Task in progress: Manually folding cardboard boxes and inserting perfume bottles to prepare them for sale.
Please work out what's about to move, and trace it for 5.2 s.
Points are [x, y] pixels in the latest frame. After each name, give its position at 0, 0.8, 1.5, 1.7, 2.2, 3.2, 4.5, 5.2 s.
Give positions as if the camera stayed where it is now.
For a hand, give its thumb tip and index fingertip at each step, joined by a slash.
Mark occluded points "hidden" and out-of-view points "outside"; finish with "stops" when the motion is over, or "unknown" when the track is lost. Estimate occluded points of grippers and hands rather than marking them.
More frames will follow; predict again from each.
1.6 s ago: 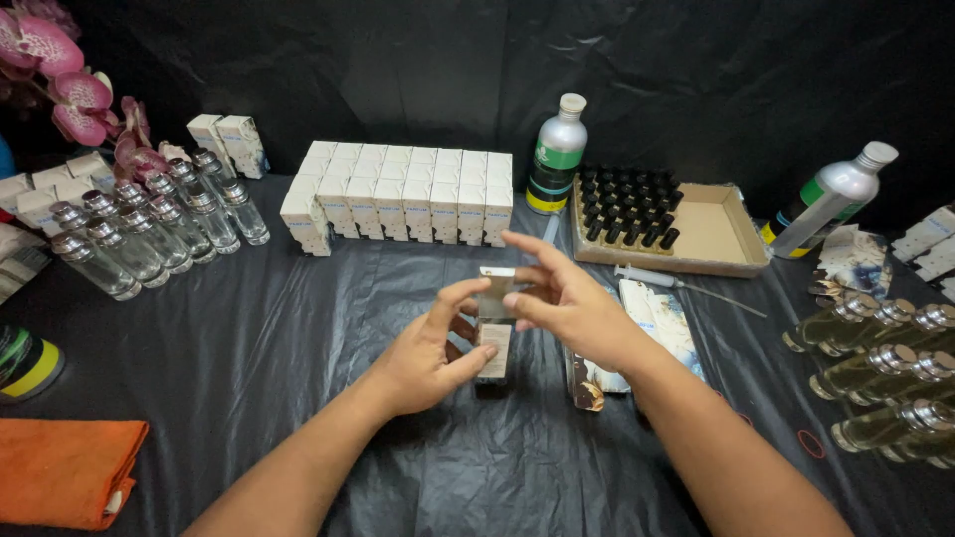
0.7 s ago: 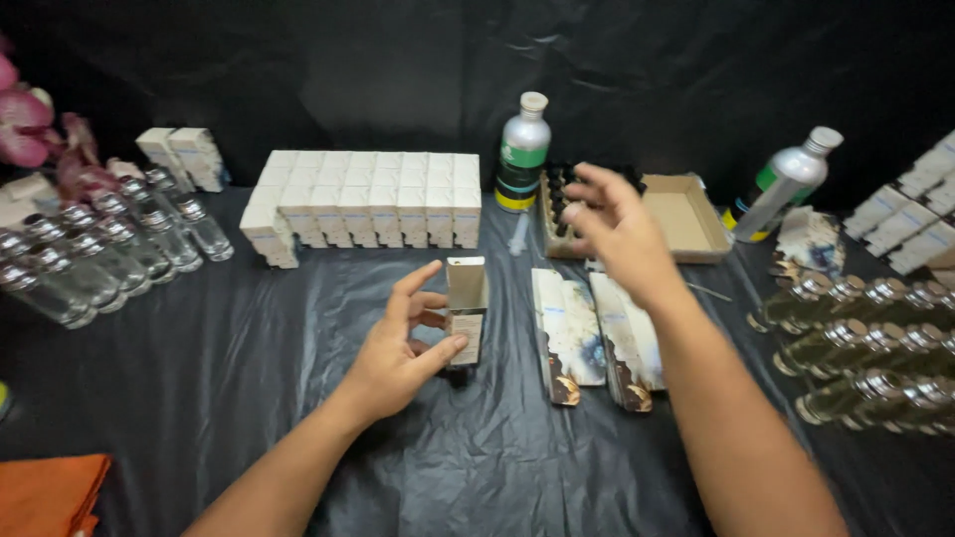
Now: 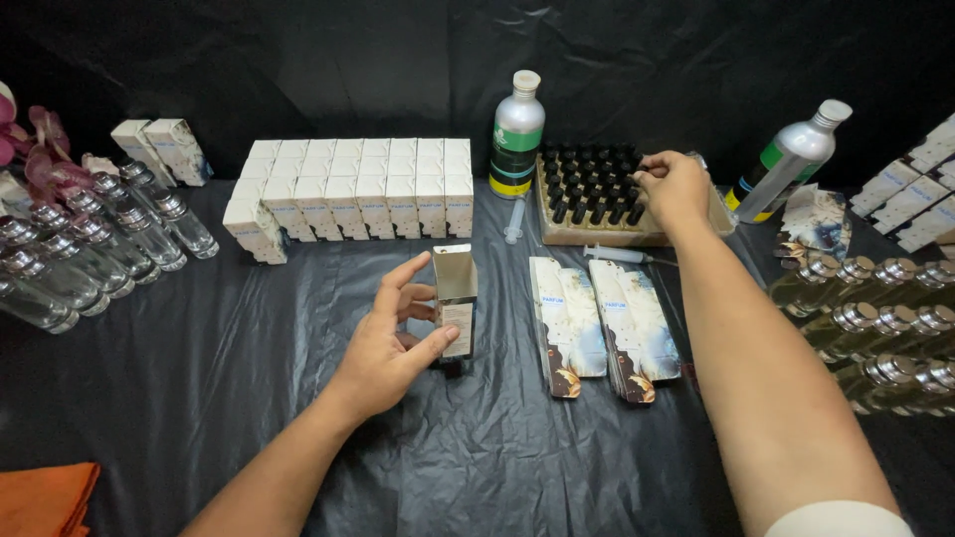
white patterned perfume box: [457, 316] [451, 317] [443, 313] [441, 311] [444, 315] [446, 316] [426, 310] [287, 234]
small black-capped perfume bottle: [645, 185] [457, 271] hidden hidden hidden hidden hidden hidden
left hand: [451, 332]/[423, 256] [446, 329]/[428, 265] [445, 320]/[434, 269] [441, 319]/[429, 267] [441, 323]/[434, 273] [441, 319]/[416, 273] [410, 327]/[397, 298] [284, 244]/[272, 222]
right hand: [636, 179]/[641, 164] [473, 249]/[466, 220] [434, 294]/[435, 244] [440, 297]/[437, 265] [444, 297]/[459, 256] [455, 271]/[446, 265] [459, 323]/[425, 289] [470, 313]/[456, 294]

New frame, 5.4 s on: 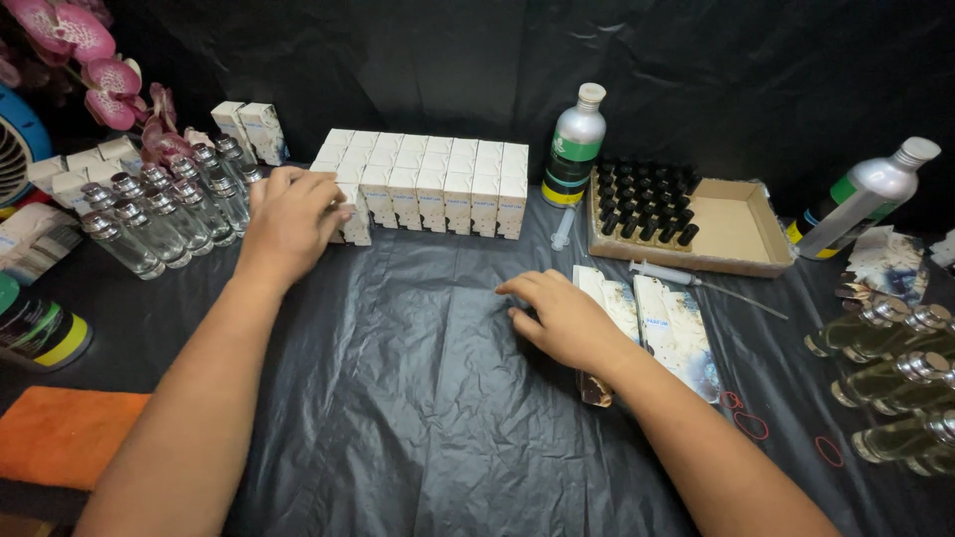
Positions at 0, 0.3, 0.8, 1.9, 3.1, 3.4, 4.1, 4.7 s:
left hand: [343, 216]/[337, 202] [359, 221]/[291, 179] [363, 235]/[293, 187] [367, 222]/[317, 187] [348, 238]/[311, 189] [347, 238]/[310, 190] [347, 238]/[310, 189] [334, 244]/[317, 189]

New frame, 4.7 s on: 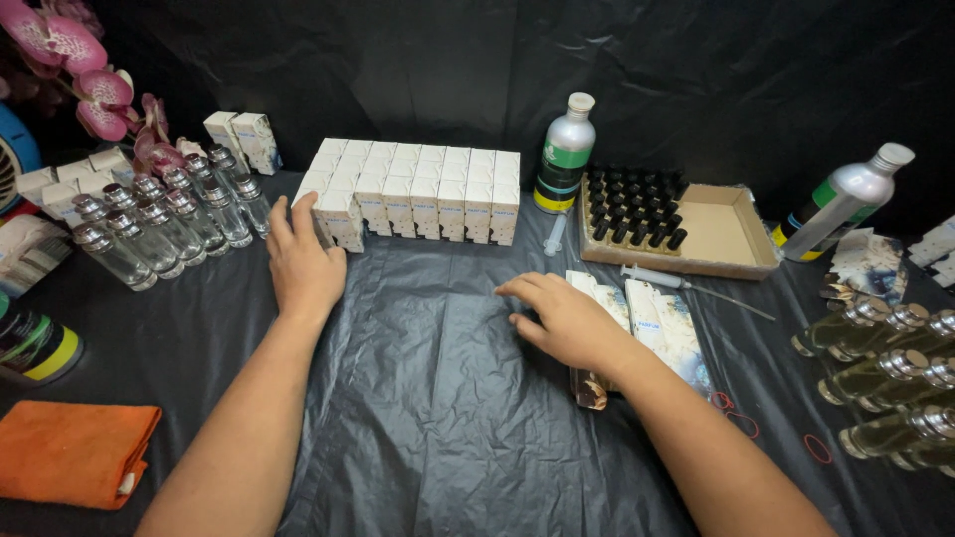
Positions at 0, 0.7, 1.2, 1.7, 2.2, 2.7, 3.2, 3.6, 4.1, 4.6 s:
white patterned perfume box: [604, 309] [604, 309] [614, 338] [624, 339] [523, 278] [457, 263] [492, 260] [482, 250] [492, 256] [498, 262]
left hand: [327, 252]/[310, 197] [327, 248]/[310, 195] [331, 232]/[304, 165] [537, 315]/[528, 275] [506, 298]/[505, 268] [514, 321]/[503, 287] [519, 321]/[517, 324] [512, 308]/[512, 318] [524, 323]/[521, 332] [529, 332]/[525, 340]
right hand: [515, 319]/[500, 293] [587, 304]/[588, 267] [600, 315]/[592, 269] [595, 270]/[595, 213] [541, 272]/[548, 217] [521, 260]/[571, 209] [513, 272]/[534, 233] [495, 301]/[499, 290] [521, 281]/[517, 265] [543, 259]/[543, 252]

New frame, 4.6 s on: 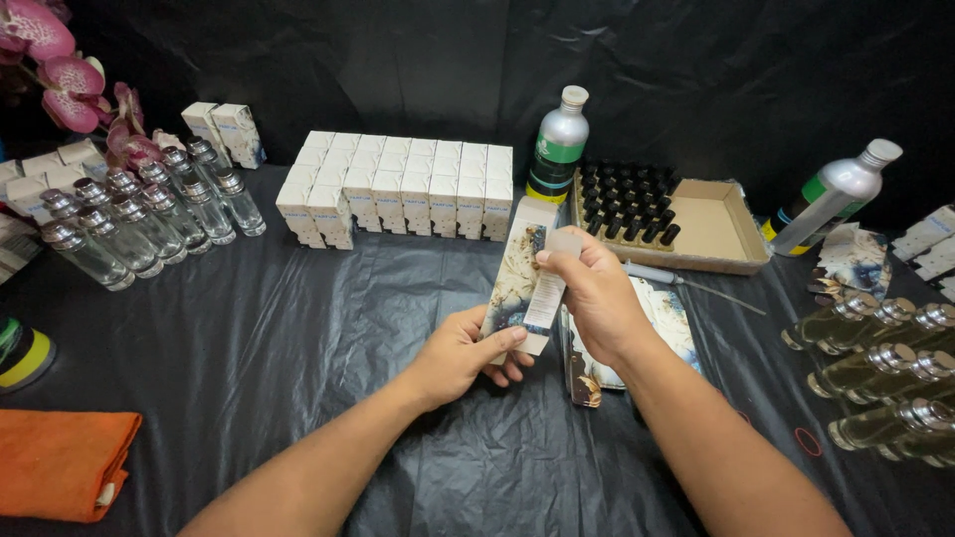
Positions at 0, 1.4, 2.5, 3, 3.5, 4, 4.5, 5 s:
white patterned perfume box: [528, 279] [511, 265] [522, 276] [521, 257] [495, 291] [499, 290] [494, 298] [497, 313]
left hand: [526, 331]/[522, 339] [511, 311]/[509, 324] [520, 326]/[515, 335] [479, 295]/[475, 266] [453, 281]/[470, 268] [490, 302]/[470, 231] [487, 303]/[469, 233] [490, 311]/[487, 256]
right hand: [540, 258]/[540, 250] [502, 306]/[501, 303] [527, 261]/[519, 242] [555, 241]/[563, 216] [499, 327]/[485, 265] [495, 321]/[518, 224] [498, 310]/[509, 224] [503, 304]/[503, 258]

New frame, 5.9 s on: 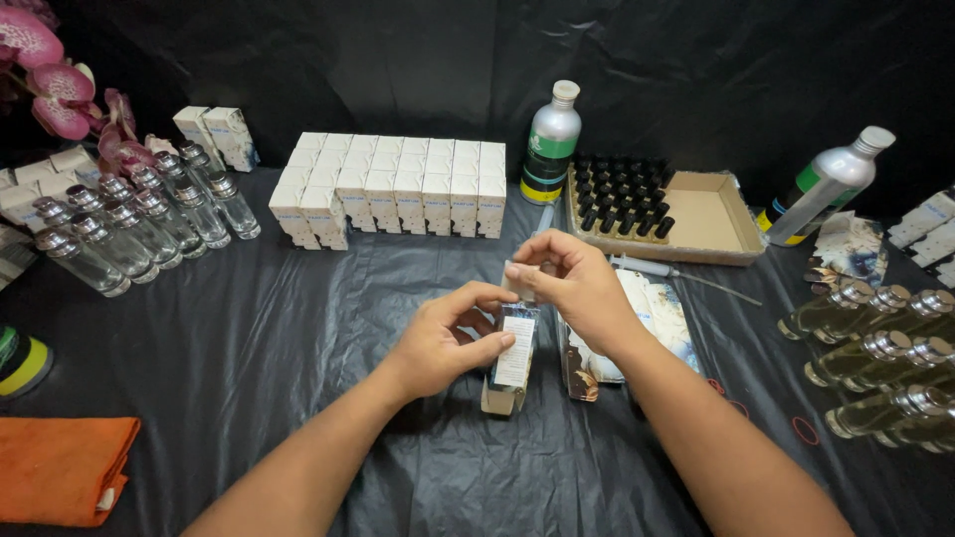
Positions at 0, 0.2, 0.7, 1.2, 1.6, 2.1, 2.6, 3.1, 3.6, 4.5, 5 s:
white patterned perfume box: [512, 346] [512, 347] [505, 340] [504, 338] [504, 339] [508, 342] [503, 338] [501, 331] [499, 326] [490, 295] [513, 270]
left hand: [510, 339]/[511, 301] [508, 339]/[511, 301] [502, 331]/[506, 292] [499, 328]/[503, 288] [501, 327]/[503, 288] [504, 333]/[506, 293] [499, 325]/[502, 287] [497, 319]/[497, 280] [490, 317]/[470, 275] [477, 283]/[471, 246] [503, 327]/[475, 261]
right hand: [506, 271]/[513, 259] [507, 270]/[512, 258] [508, 269]/[507, 256] [509, 267]/[506, 253] [511, 266]/[506, 253] [506, 267]/[507, 259] [511, 265]/[508, 254] [514, 262]/[502, 249] [514, 268]/[497, 261] [487, 329]/[494, 248] [521, 267]/[561, 186]

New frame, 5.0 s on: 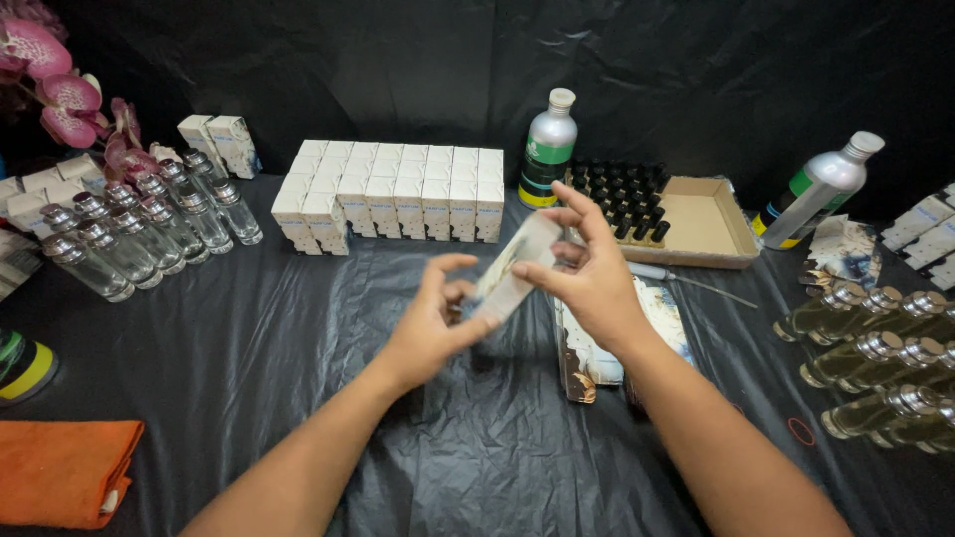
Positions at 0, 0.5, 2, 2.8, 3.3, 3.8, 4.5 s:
white patterned perfume box: [512, 273] [502, 303] [506, 336] stops
left hand: [503, 328]/[474, 265] [492, 317]/[481, 253] [507, 337]/[508, 291] stops
right hand: [519, 270]/[558, 191] [497, 292]/[529, 239] [510, 269]/[511, 254] stops

